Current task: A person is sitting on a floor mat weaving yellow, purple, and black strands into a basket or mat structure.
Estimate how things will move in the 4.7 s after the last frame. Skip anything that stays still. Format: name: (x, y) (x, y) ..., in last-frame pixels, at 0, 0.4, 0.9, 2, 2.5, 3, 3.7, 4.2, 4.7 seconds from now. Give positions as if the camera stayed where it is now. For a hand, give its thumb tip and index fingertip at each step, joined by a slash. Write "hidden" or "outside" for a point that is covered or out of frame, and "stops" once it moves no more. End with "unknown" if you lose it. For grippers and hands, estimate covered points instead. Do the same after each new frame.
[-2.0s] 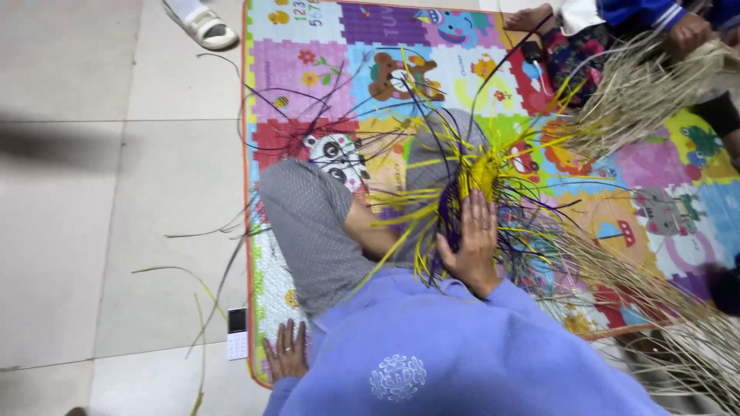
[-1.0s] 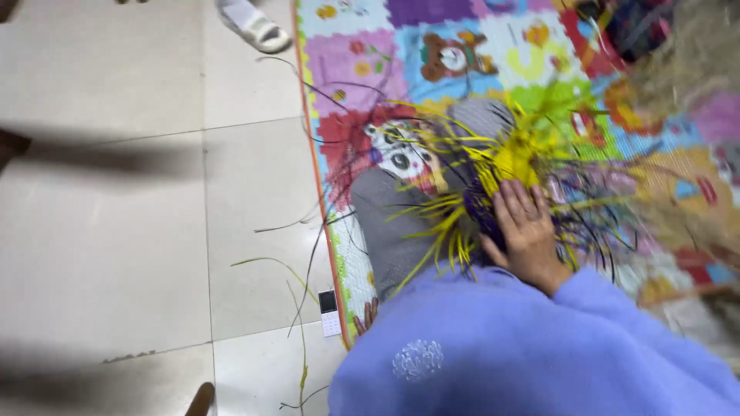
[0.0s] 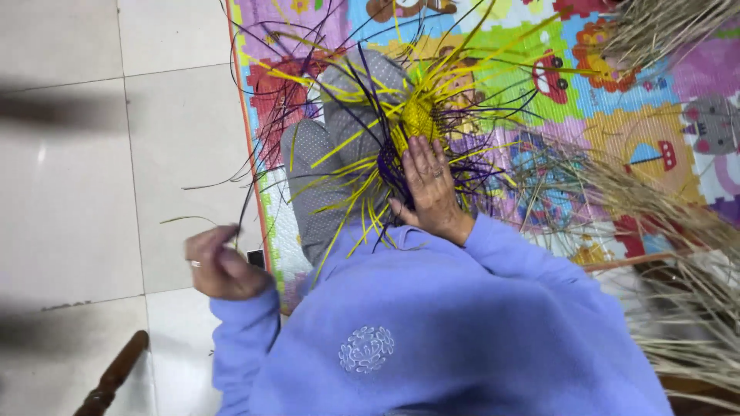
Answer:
yellow and purple woven piece: (414, 133) (409, 133) (410, 131) (431, 148) (429, 152) (426, 148) (422, 137) (421, 135) (423, 150)
left hand: (231, 246)/(249, 227) (400, 158)/(370, 159) (371, 155)/(373, 166) (419, 149)/(408, 164) (410, 151)/(408, 153) (408, 150)/(403, 147) (396, 138)/(391, 138) (389, 137)/(383, 136) (389, 139)/(386, 141)
right hand: (386, 195)/(400, 151) (388, 201)/(394, 157) (389, 204)/(393, 158) (426, 148)/(430, 140) (418, 148)/(414, 145) (414, 141)/(407, 139) (415, 163)/(420, 153) (411, 155)/(419, 147) (407, 138)/(394, 136)

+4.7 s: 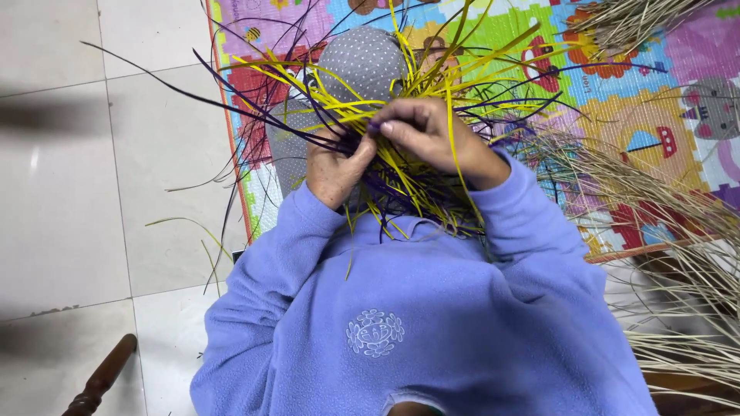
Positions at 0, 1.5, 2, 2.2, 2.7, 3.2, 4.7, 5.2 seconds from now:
yellow and purple woven piece: (405, 144) (399, 147) (400, 143) (404, 141) (400, 148) (390, 151) (397, 153) (398, 153)
left hand: (372, 136)/(369, 137) (374, 135)/(372, 141) (372, 133)/(361, 148) (374, 133)/(366, 145) (373, 156)/(362, 150) (345, 158)/(346, 154) (360, 149)/(353, 166) (366, 147)/(364, 155)
right hand: (388, 133)/(375, 132) (391, 146)/(390, 141) (469, 199)/(472, 197) (461, 187)/(460, 187) (394, 144)/(388, 125) (397, 145)/(390, 126) (396, 155)/(383, 129) (385, 145)/(377, 135)

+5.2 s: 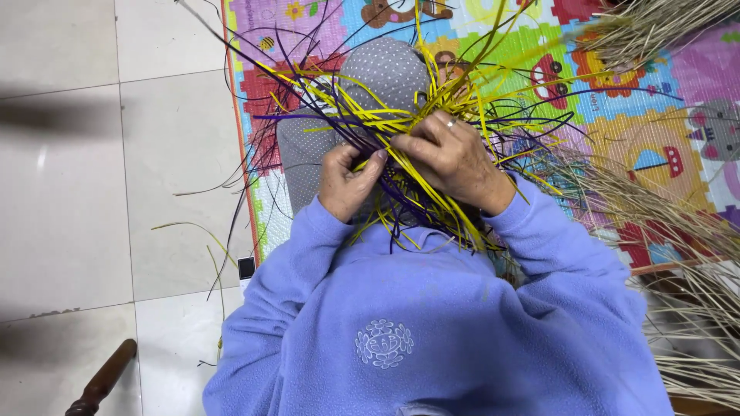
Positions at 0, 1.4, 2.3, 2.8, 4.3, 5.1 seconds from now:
yellow and purple woven piece: (414, 159) (401, 161) (475, 154) (477, 141) (437, 135) (433, 134)
left hand: (382, 153)/(380, 161) (383, 151)/(379, 153) (427, 162)/(427, 165) (441, 156)/(437, 149) (411, 135)/(407, 133) (392, 114)/(387, 142)
right hand: (402, 151)/(394, 142) (381, 169)/(377, 163) (443, 160)/(438, 152) (458, 157)/(446, 151) (415, 147)/(414, 134) (571, 283)/(560, 271)

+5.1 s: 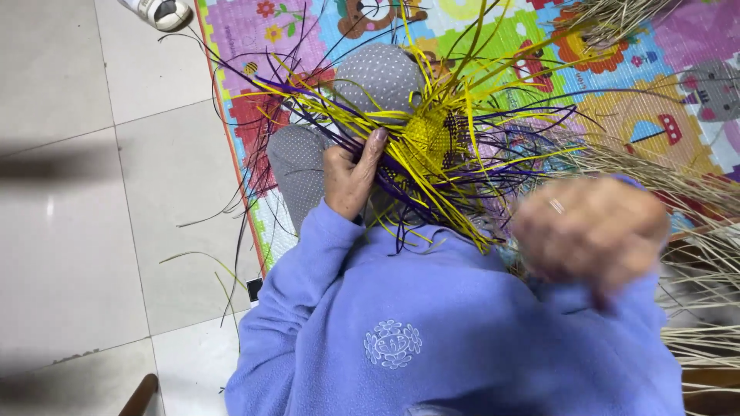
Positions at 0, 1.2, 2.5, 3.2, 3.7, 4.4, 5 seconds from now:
yellow and purple woven piece: (422, 148) (404, 156) (413, 163) (417, 153) (413, 150) (411, 141) (427, 141)
left hand: (380, 134)/(379, 160) (367, 171)/(367, 170) (379, 172)/(377, 164) (376, 168)/(379, 166) (380, 172)/(376, 166) (369, 155)/(371, 155) (386, 163)/(380, 162)
right hand: (567, 287)/(557, 275) (387, 167)/(401, 151) (361, 159)/(363, 163) (384, 165)/(378, 160) (369, 163)/(367, 159) (379, 165)/(378, 162) (403, 182)/(428, 160)

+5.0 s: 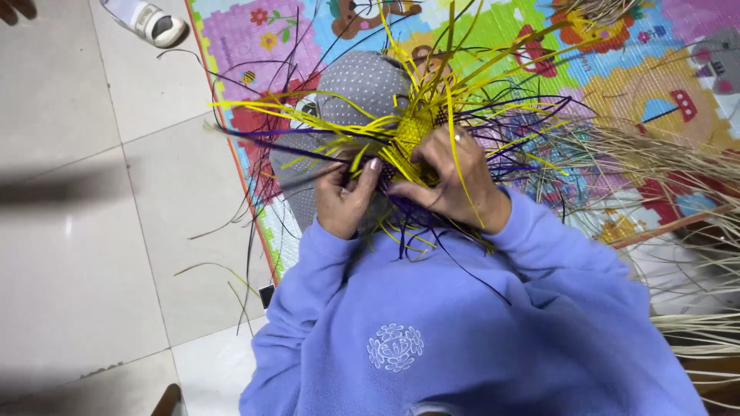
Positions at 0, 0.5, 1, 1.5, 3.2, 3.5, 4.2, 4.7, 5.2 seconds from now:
yellow and purple woven piece: (414, 144) (425, 149) (416, 143) (409, 141) (640, 114) (532, 148) (399, 151) stops
loose dark strands: (251, 220) (251, 220) (251, 220) (251, 220) (251, 220) (251, 220) (251, 220) (222, 233) (253, 248)
left hand: (375, 169)/(370, 169) (410, 151)/(400, 167) (383, 156)/(379, 167) (378, 150)/(367, 158) (385, 209)/(381, 201) (369, 206)/(362, 188) (291, 222)/(290, 225) (199, 257)/(197, 261) (371, 181)/(358, 161)
right hand: (392, 187)/(415, 163) (424, 192)/(426, 161) (401, 195)/(395, 165) (390, 194)/(384, 171) (655, 77)/(647, 64) (509, 148)/(524, 113) (414, 212)/(397, 186) (430, 181)/(422, 173) (402, 172)/(398, 168)

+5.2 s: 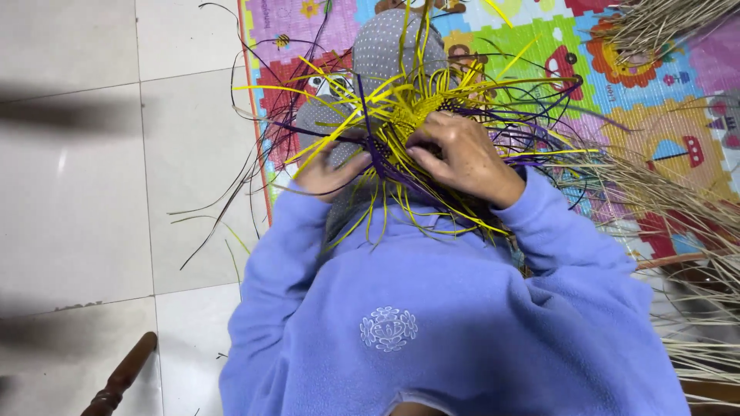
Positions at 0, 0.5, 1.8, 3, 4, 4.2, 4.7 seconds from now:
yellow and purple woven piece: (414, 129) (414, 129) (410, 124) (386, 134) (435, 125) (435, 122) (431, 129)
left hand: (380, 158)/(370, 135) (392, 98)/(387, 109) (399, 108)/(365, 105) (379, 112)/(353, 104) (393, 105)/(390, 148) (389, 99)/(386, 140) (408, 128)/(405, 113)
right hand: (414, 152)/(411, 147) (405, 160)/(414, 147) (507, 131)/(501, 137) (537, 192)/(544, 183) (417, 124)/(414, 117) (481, 115)/(478, 110) (395, 159)/(417, 132)

